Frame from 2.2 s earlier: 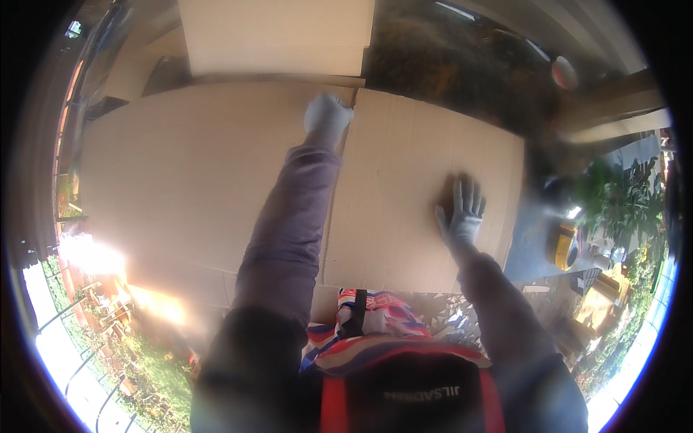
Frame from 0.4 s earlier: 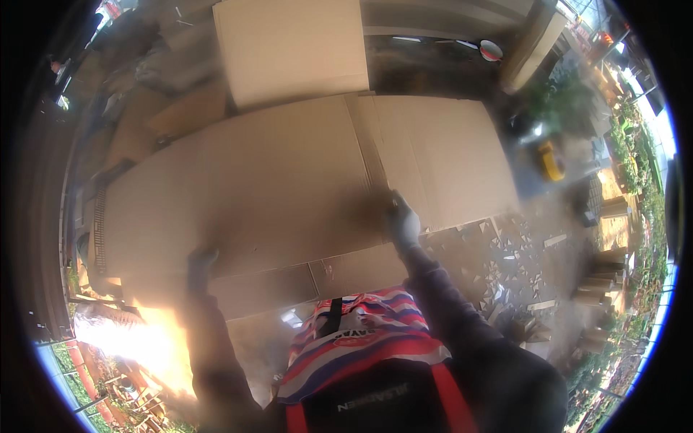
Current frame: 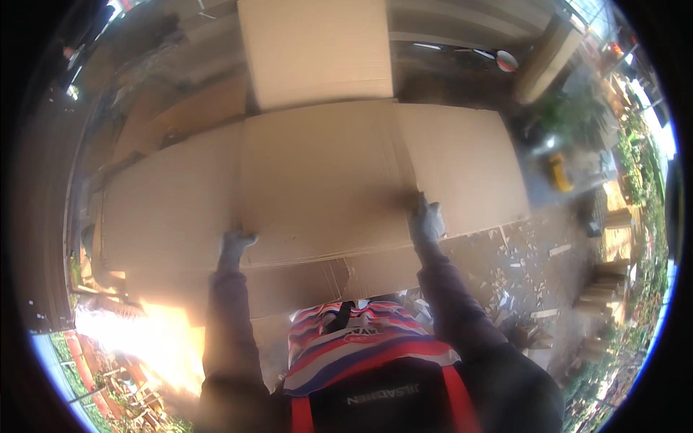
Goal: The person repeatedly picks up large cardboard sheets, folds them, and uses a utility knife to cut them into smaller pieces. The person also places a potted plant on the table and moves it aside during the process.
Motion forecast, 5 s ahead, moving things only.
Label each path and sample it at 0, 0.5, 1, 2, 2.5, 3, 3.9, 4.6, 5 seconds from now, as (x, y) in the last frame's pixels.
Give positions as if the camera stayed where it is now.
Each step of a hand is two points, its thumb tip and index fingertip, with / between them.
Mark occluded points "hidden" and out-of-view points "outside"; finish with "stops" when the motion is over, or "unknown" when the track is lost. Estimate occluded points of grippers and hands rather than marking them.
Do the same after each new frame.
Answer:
square cardboard template with a creased edge flap: (327, 182) (324, 181) (324, 180) (326, 184) (324, 181) (323, 179) (333, 182) (343, 174) (380, 183)
left hand: (256, 234)/(249, 236) (253, 241)/(240, 247) (252, 246)/(241, 252) (265, 241)/(252, 248) (268, 238)/(258, 243) (266, 238)/(247, 235) (274, 244)/(261, 223) (261, 228)/(247, 210) (319, 241)/(306, 223)
right hand: (416, 211)/(423, 195) (360, 180)/(371, 156) (361, 184)/(373, 161) (365, 176)/(379, 161) (371, 172)/(370, 156) (372, 173)/(370, 158) (415, 197)/(438, 186) (420, 218)/(423, 219) (462, 226)/(460, 230)

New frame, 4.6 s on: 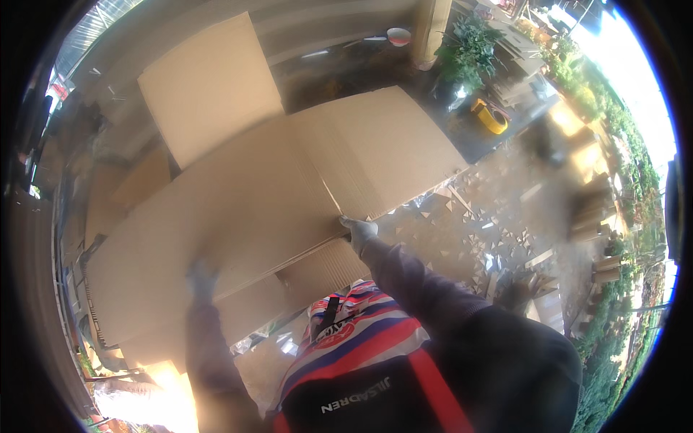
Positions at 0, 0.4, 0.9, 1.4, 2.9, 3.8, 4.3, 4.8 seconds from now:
square cardboard template with a creased edge flap: (262, 200) (297, 197) (281, 197) (281, 198) (229, 218) (177, 260) (181, 258) (182, 267)
small utility knife: hidden hidden (244, 258) (219, 207) (182, 291) hidden hidden hidden
left hand: (216, 271)/(199, 259) (262, 267)/(245, 255) (268, 268)/(251, 256) (221, 207)/(217, 209) (187, 288)/(186, 281) (143, 306)/(143, 301) (143, 302)/(144, 298) (153, 284)/(161, 278)
right hand: (344, 216)/(349, 216) (392, 208)/(392, 213) (278, 235)/(274, 207) (288, 239)/(281, 208) (325, 195)/(341, 179) (239, 272)/(244, 253) (243, 272)/(248, 254) (242, 265)/(247, 257)

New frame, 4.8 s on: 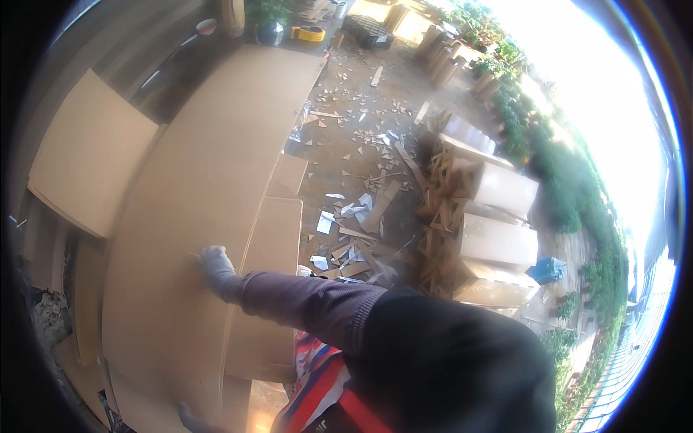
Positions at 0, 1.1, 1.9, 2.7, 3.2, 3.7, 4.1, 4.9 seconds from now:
square cardboard template with a creased edge flap: (168, 325) (165, 329) (164, 324) (162, 326) (160, 312) (162, 324) (164, 330) (171, 307)
left hand: (163, 371)/(166, 363) (192, 390)/(191, 395) (189, 394)/(189, 399) (197, 400)/(194, 399) (195, 405)/(191, 403) (196, 393)/(193, 397) (199, 395)/(193, 403) (186, 391)/(183, 399)
right hand: (210, 268)/(208, 258) (215, 292)/(196, 250) (212, 296)/(196, 249) (216, 297)/(197, 253) (235, 253)/(249, 238) (222, 290)/(200, 252) (223, 292)/(203, 258) (220, 285)/(202, 250)

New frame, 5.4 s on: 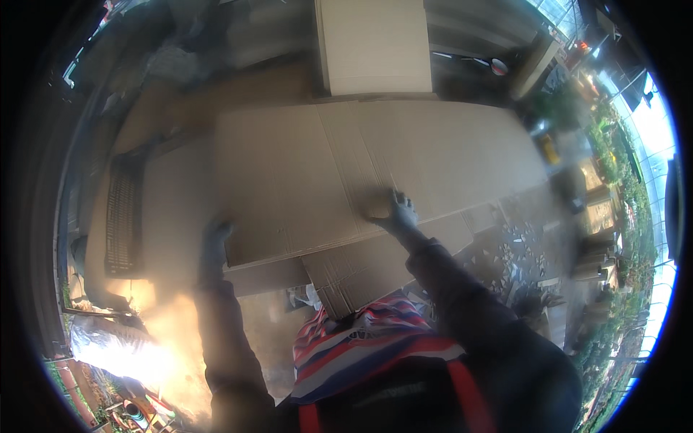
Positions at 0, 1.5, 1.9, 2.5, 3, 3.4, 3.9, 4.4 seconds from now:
square cardboard template with a creased edge flap: (303, 179) (491, 153) (491, 154) (487, 156) (492, 155) stops
small utility knife: hidden (465, 173) (462, 179) (459, 187) (469, 180) (474, 166) (482, 160) (473, 159)
left hand: (228, 224)/(229, 218) (468, 173)/(466, 176) (464, 179)/(463, 182) (462, 187)/(459, 188) (474, 179)/(469, 176) (485, 166)/(473, 169) (484, 167)/(481, 164) (474, 159)/(475, 165)
right hand: (375, 217)/(400, 190) (522, 182)/(525, 186) (524, 168)/(531, 160) (516, 153)/(522, 146) stops

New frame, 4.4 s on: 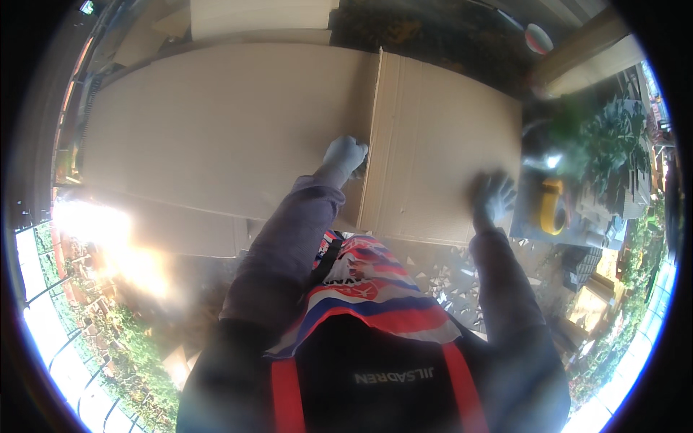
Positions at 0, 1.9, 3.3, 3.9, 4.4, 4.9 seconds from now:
square cardboard template with a creased edge flap: (444, 149) (401, 129) (282, 126) (281, 129) (289, 133) (291, 134)
small utility knife: (363, 148) (278, 202) hidden (190, 155) (193, 147) (194, 139)
left hand: (364, 148)/(362, 158) (287, 201)/(287, 182) (193, 169)/(188, 165) (198, 156)/(192, 152) (194, 150)/(192, 151) (195, 146)/(194, 146)
right hand: (485, 176)/(505, 173) (504, 201)/(502, 199) (322, 161)/(347, 140) (326, 162)/(349, 139) (341, 164)/(361, 141) (346, 166)/(364, 141)

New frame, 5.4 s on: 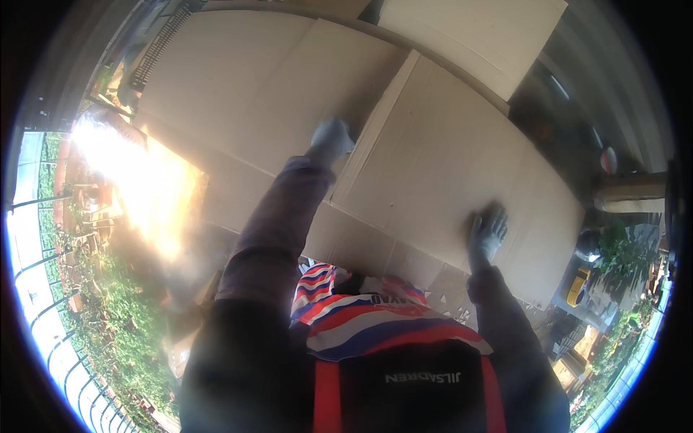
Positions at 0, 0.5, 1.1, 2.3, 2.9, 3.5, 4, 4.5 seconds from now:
square cardboard template with a creased edge flap: (435, 171) (433, 147) (288, 101) (296, 91) (292, 90) (281, 89) (295, 88) (291, 88)
small utility knife: (350, 143) hidden hidden hidden hidden hidden hidden (225, 100)
left hand: (347, 144)/(342, 140) (375, 192)/(363, 173) (181, 149)/(183, 146) (208, 110)/(210, 108) (211, 116)/(213, 107) (210, 116)/(211, 106) (231, 114)/(231, 112) (229, 97)/(235, 98)
right hand: (477, 217)/(499, 205) (476, 215)/(497, 203) (375, 187)/(398, 166) (315, 143)/(344, 136) (326, 146)/(352, 140) (334, 148)/(363, 142) (339, 153)/(368, 146) (348, 155)/(370, 146)

